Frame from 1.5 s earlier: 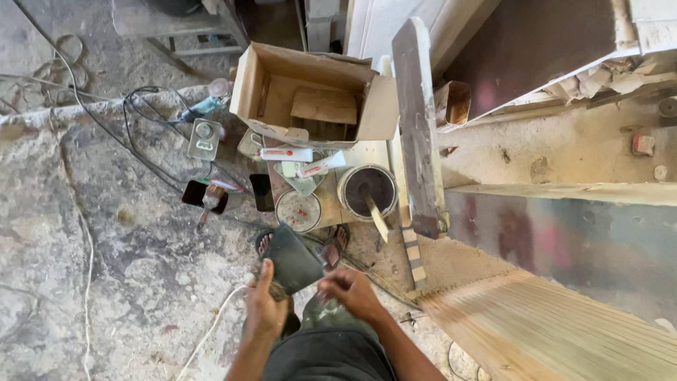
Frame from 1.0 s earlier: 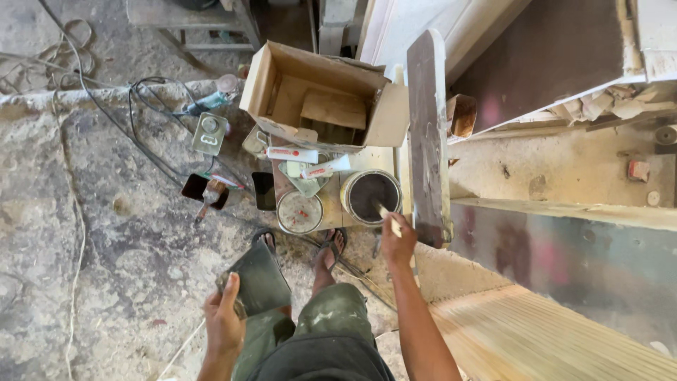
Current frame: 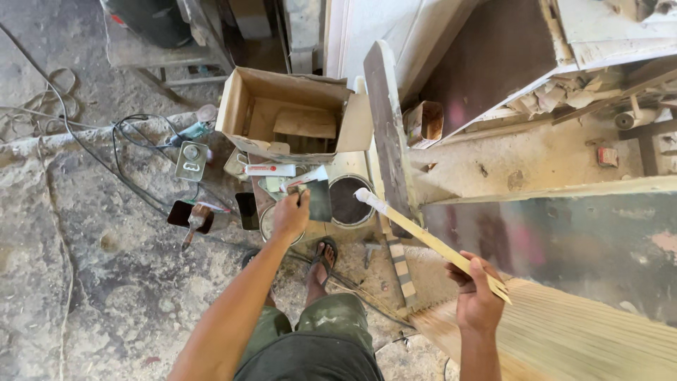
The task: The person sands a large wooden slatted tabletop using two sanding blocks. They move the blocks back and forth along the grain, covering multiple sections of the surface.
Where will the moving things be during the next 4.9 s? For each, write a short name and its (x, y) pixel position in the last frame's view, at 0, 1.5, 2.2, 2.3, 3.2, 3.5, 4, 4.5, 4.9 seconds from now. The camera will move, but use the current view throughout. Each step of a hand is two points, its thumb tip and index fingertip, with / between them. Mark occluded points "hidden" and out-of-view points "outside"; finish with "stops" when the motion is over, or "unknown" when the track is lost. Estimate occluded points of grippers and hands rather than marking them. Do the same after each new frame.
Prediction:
wooden stirring stick: (432, 242) (425, 237) (333, 178) (333, 178) (333, 178) (333, 178) hidden hidden hidden
wide dark metal scraper with crusted grip: (313, 200) (295, 239) (248, 322) (247, 324) (240, 338) (235, 333) (116, 346) outside outside
smaller blue-grey metal scraper: hidden hidden (278, 271) (295, 258) (278, 243) (285, 248) (55, 361) outside outside
left hand: (308, 191)/(303, 205) (278, 228)/(280, 239) (226, 307)/(234, 295) (229, 323)/(239, 314) (222, 335)/(236, 341) (218, 335)/(231, 338) (87, 363)/(115, 351) outside outside
right hand: (477, 263)/(466, 255) (467, 263)/(458, 252) (274, 278)/(286, 260) (295, 268)/(301, 255) (285, 251)/(279, 238) (286, 249)/(287, 238) (96, 358)/(47, 362) outside outside

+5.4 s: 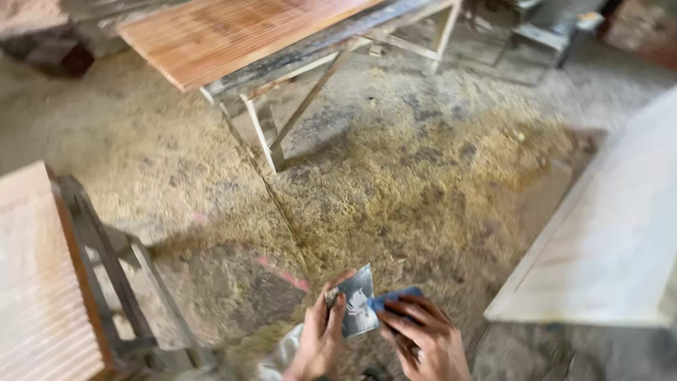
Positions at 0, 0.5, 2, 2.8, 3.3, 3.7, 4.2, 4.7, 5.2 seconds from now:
wide dark metal scraper with crusted grip: (353, 302) (353, 116) outside outside outside outside outside outside outside
smaller blue-grey metal scraper: (395, 302) (376, 138) outside outside outside outside outside outside outside
left hand: (341, 292)/(352, 270) (345, 114)/(349, 106) outside outside outside outside outside outside outside
right hand: (382, 326)/(381, 309) (371, 154)/(370, 147) outside outside outside outside outside outside outside

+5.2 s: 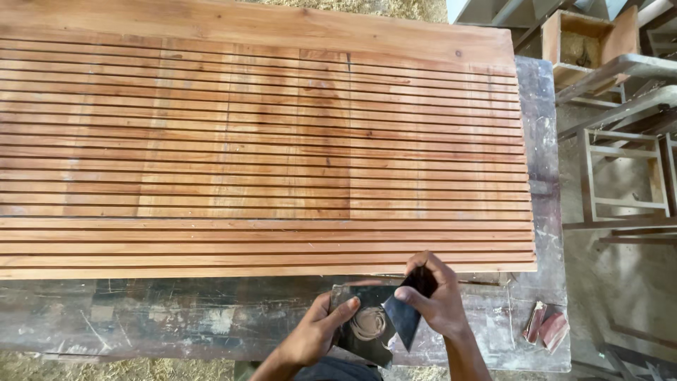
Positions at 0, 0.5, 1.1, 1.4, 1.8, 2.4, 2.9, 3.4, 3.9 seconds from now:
wide dark metal scraper with crusted grip: (362, 323) (350, 279) (340, 269) (304, 242) (323, 265) (319, 259) (324, 267) (338, 269) (279, 235)
smaller blue-grey metal scraper: (406, 309) (412, 268) (357, 291) (358, 303) (381, 271) (351, 288) (377, 276) (395, 286) (407, 236)
left hand: (355, 300)/(375, 290) (336, 259)/(358, 253) (338, 268)/(340, 273) (294, 239)/(300, 252) (309, 261)/(319, 264) (309, 256)/(316, 267) (306, 256)/(316, 256) (335, 245)/(345, 252) (264, 224)/(272, 225)
right hand: (401, 290)/(410, 277) (422, 283)/(404, 267) (360, 319)/(336, 299) (368, 323)/(347, 304) (378, 295)/(363, 277) (359, 327)/(333, 302) (367, 296)/(363, 271) (394, 317)/(376, 291) (405, 251)/(401, 231)

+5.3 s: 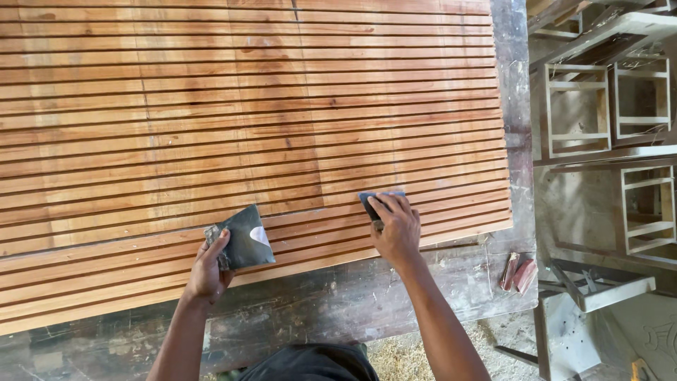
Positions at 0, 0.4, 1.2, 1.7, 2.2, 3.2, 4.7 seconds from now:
smaller blue-grey metal scraper: (381, 203) (378, 194) (370, 191) (375, 189) (375, 185) (360, 173) (341, 211)
right hand: (375, 224)/(372, 200) (373, 212)/(369, 187) (373, 209)/(368, 186) (378, 200)/(371, 179) (372, 202)/(366, 178) (360, 173)/(365, 171) (339, 240)/(330, 206)

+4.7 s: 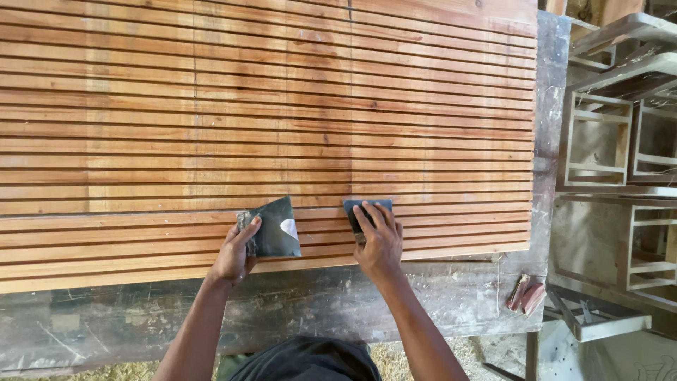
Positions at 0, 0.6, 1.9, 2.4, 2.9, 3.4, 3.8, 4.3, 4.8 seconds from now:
wide dark metal scraper with crusted grip: (271, 230) (271, 233) (270, 234) (270, 240) (248, 243) stops
smaller blue-grey metal scraper: (367, 215) (368, 215) (357, 221) (346, 240) (334, 226) (334, 225) (341, 218) (335, 230) (344, 221)
left hand: (256, 221)/(261, 228) (256, 224)/(262, 226) (255, 223)/(263, 227) (255, 229)/(264, 229) (233, 230)/(243, 230) (236, 228)/(240, 237) stops
right hand: (360, 243)/(357, 209) (359, 236)/(359, 208) (357, 235)/(352, 214) (366, 240)/(354, 225) (351, 231)/(349, 223) (352, 222)/(346, 218) (355, 224)/(357, 219) (351, 233)/(349, 232) (358, 230)/(362, 219)

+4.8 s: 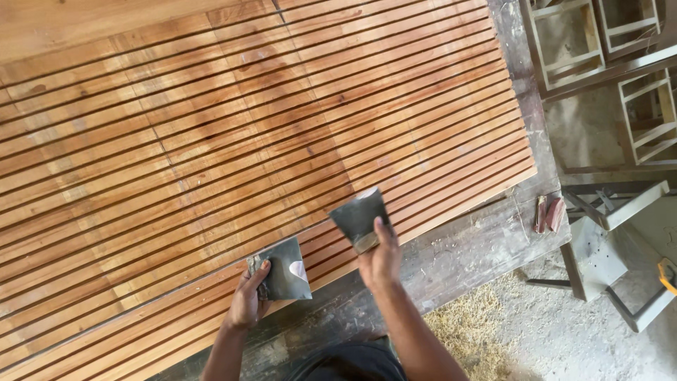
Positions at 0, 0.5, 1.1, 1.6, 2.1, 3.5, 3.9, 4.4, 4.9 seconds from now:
wide dark metal scraper with crusted grip: (281, 271) (279, 268) (277, 266) (278, 266) (279, 260) (325, 266) (269, 253) stops
smaller blue-grey metal scraper: (360, 218) (389, 189) (361, 191) (356, 190) (357, 192) (385, 270) (383, 208) (369, 189) (372, 194)
left hand: (263, 263)/(272, 268) (261, 263)/(270, 262) (258, 265)/(265, 260) (261, 264)/(269, 261) (262, 259)/(270, 260) (315, 252)/(324, 259) (248, 255)/(255, 252) stops
right hand: (376, 223)/(375, 208) (388, 193)/(368, 180) (370, 192)/(358, 190) (363, 188)/(353, 189) (366, 185)/(356, 191) (401, 295)/(369, 288) (389, 225)/(374, 205) (369, 211)/(358, 187) (378, 212)/(364, 192)

